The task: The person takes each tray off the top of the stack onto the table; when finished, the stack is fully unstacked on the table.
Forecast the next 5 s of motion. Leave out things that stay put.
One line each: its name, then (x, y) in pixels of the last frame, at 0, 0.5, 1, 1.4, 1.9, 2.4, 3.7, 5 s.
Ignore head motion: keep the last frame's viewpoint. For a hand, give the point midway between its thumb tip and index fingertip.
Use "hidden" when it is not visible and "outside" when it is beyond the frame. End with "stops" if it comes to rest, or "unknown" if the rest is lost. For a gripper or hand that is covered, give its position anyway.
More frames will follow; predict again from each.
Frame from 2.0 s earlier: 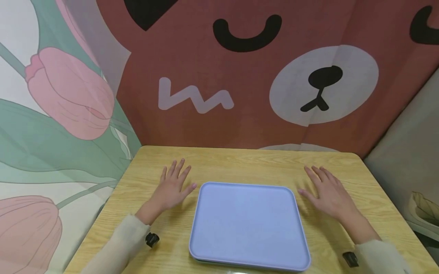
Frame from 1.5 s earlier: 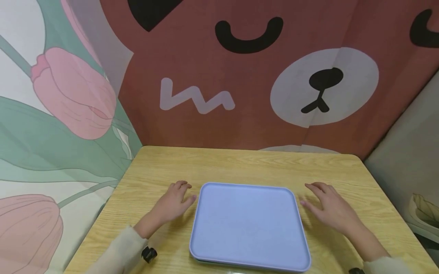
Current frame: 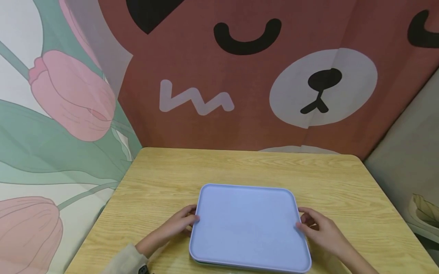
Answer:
light blue tray: (250, 225) (249, 226) (250, 225) (250, 225) (251, 222) (255, 203) (250, 160) (246, 168)
right hand: (298, 218) (298, 218) (300, 215) (301, 213) (302, 210) (305, 194) (292, 154) (285, 161)

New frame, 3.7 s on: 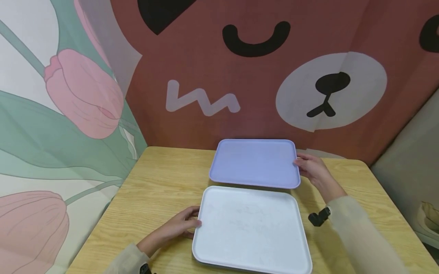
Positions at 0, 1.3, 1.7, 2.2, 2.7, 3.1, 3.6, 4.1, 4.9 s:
light blue tray: (255, 162) (250, 170) (253, 172) stops
right hand: (297, 157) (289, 163) (291, 165) (294, 177) (301, 197) (303, 212) (302, 221) stops

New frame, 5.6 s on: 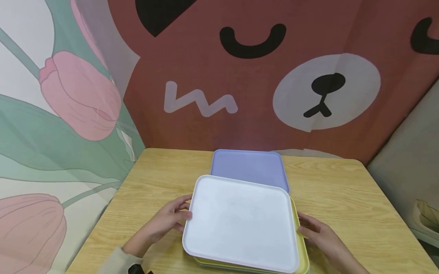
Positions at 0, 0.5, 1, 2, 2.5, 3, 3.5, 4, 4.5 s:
white tray: (241, 221) (219, 204) (199, 182) (167, 162) (163, 165) (167, 167) (172, 169) stops
left hand: (195, 205) (176, 192) (157, 173) (129, 156) (127, 158) (132, 160) (141, 159) (154, 170) (173, 187)

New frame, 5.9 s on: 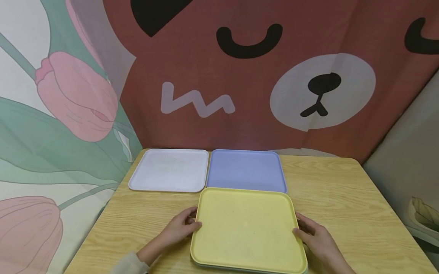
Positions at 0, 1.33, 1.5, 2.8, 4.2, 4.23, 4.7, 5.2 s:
yellow tray: (248, 228) (253, 229) (256, 229) (292, 203) hidden hidden hidden (338, 178)
right hand: (295, 220) (304, 216) (307, 216) (342, 195) unknown

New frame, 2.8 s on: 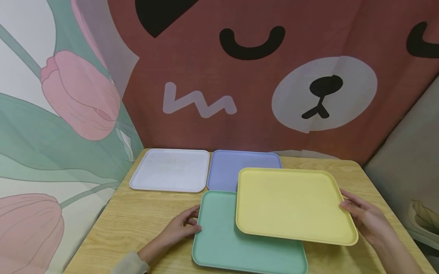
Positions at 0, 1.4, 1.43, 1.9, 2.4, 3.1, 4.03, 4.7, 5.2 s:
yellow tray: (293, 204) hidden hidden hidden (339, 180) (333, 181) stops

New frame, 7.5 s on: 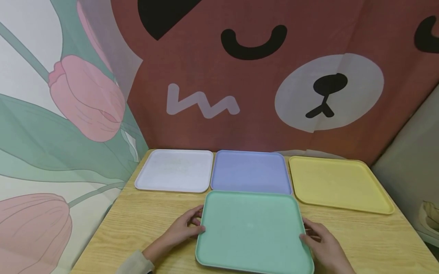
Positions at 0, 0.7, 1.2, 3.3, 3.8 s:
mint green tray: (253, 231) (261, 231) (287, 236) hidden hidden
right hand: (303, 226) (313, 225) (339, 232) unknown

